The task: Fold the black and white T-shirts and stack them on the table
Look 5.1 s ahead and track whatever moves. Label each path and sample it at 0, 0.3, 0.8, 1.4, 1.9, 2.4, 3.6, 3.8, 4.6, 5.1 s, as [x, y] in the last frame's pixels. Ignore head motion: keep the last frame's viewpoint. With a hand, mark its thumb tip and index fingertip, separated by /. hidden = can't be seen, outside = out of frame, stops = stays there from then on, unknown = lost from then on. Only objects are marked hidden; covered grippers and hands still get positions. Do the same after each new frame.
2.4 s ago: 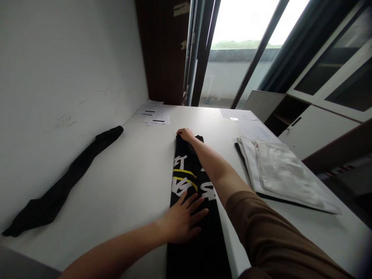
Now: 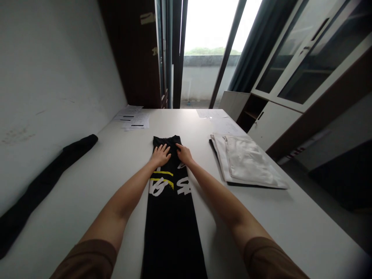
black T-shirt with white and yellow print: [171, 197] [170, 196] [171, 194] [171, 196] [171, 196] [170, 195] [170, 206] [170, 209] [173, 223] [171, 185]
left hand: [171, 155]/[171, 148] [171, 161]/[172, 155] [168, 170]/[170, 167] [165, 157]/[168, 155] [172, 149]/[174, 147] [174, 151]/[174, 144] [136, 267]/[158, 230] [137, 273]/[159, 239] unknown
right hand: [177, 150]/[174, 143] [172, 148]/[168, 143] [169, 145]/[166, 141] [169, 165]/[166, 156] [171, 172]/[168, 162] [179, 229]/[165, 211] [193, 250]/[172, 241] [184, 256]/[168, 248] [190, 212]/[186, 215] [178, 156]/[176, 159]

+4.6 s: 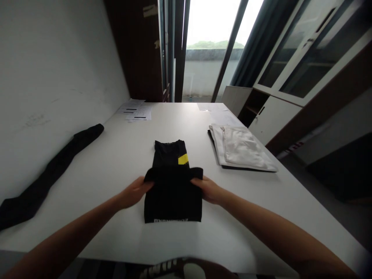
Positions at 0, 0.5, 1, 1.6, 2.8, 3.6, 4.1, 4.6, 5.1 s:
black T-shirt with white and yellow print: [173, 186] [172, 165] [172, 163] stops
right hand: [187, 177]/[184, 182] [178, 140]/[177, 144] [178, 139]/[180, 140] [181, 138]/[181, 134] [177, 145]/[176, 139] [173, 148]/[173, 142] [183, 144]/[184, 138] [182, 144]/[184, 137] [177, 149]/[175, 143]

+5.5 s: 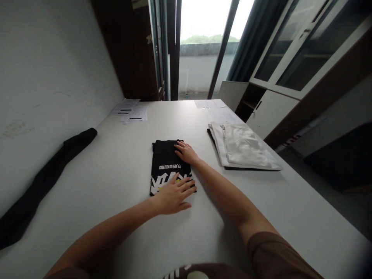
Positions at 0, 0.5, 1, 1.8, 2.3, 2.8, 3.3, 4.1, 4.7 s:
left hand: [191, 205]/[197, 189] [185, 194]/[191, 184] [168, 163]/[168, 154] [157, 141]/[159, 138] [156, 141]/[157, 139] [158, 144]/[154, 146] [158, 148]/[154, 148] [160, 154]/[155, 149] [161, 155]/[154, 150]
right hand: [175, 151]/[174, 145] [175, 151]/[173, 146] [174, 156]/[174, 148] [178, 165]/[176, 156] [178, 166]/[177, 156] [185, 159]/[188, 156] [185, 160]/[184, 157] [183, 167]/[178, 160] [182, 166]/[178, 160]

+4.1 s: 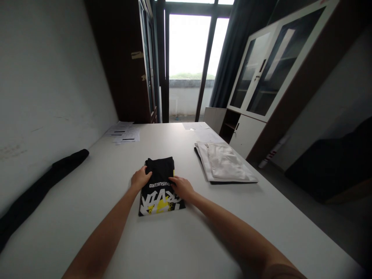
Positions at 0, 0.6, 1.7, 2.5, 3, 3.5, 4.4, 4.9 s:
black T-shirt with white and yellow print: [161, 187] [161, 186] [160, 186] [160, 186] [161, 185] [164, 184] [171, 184] [180, 174]
left hand: [151, 172]/[147, 167] [151, 173]/[146, 168] [150, 172]/[146, 175] [150, 172]/[146, 175] [152, 175]/[148, 176] [160, 174]/[158, 172] [157, 168]/[160, 168] [158, 170]/[159, 170]
right hand: [172, 184]/[168, 177] [171, 182]/[168, 176] [169, 183]/[167, 177] [169, 183]/[167, 178] [170, 182]/[168, 176] [172, 178]/[169, 174] [165, 175]/[166, 178] [178, 162]/[177, 164]

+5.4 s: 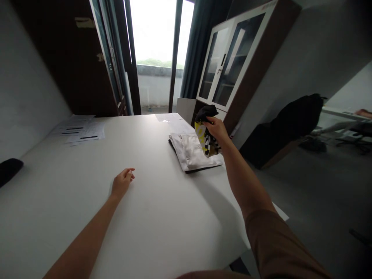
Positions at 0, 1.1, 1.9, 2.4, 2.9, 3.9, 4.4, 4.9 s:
left hand: [132, 171]/[135, 170] [134, 173]/[137, 171] [134, 174]/[137, 172] [135, 176]/[138, 173] [136, 177]/[140, 175] [138, 178]/[143, 178] stops

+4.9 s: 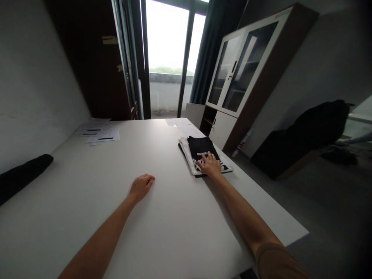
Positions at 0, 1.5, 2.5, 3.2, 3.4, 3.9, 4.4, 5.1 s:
black T-shirt with thin white markings: [22, 175] outside [164, 187] [183, 218] [184, 219] [184, 216] [182, 216] [150, 191]
left hand: [152, 180]/[155, 181] outside [157, 199]/[156, 193] [147, 182]/[150, 182] [144, 177]/[146, 174] [148, 168]/[148, 168] [146, 168]/[147, 168] [116, 164]/[121, 165]
right hand: [198, 163]/[203, 154] [174, 176]/[170, 173] [165, 163]/[166, 161] [159, 169]/[160, 168] [160, 161]/[159, 164] [156, 164]/[153, 167] [151, 171]/[153, 177] [173, 156]/[171, 158]

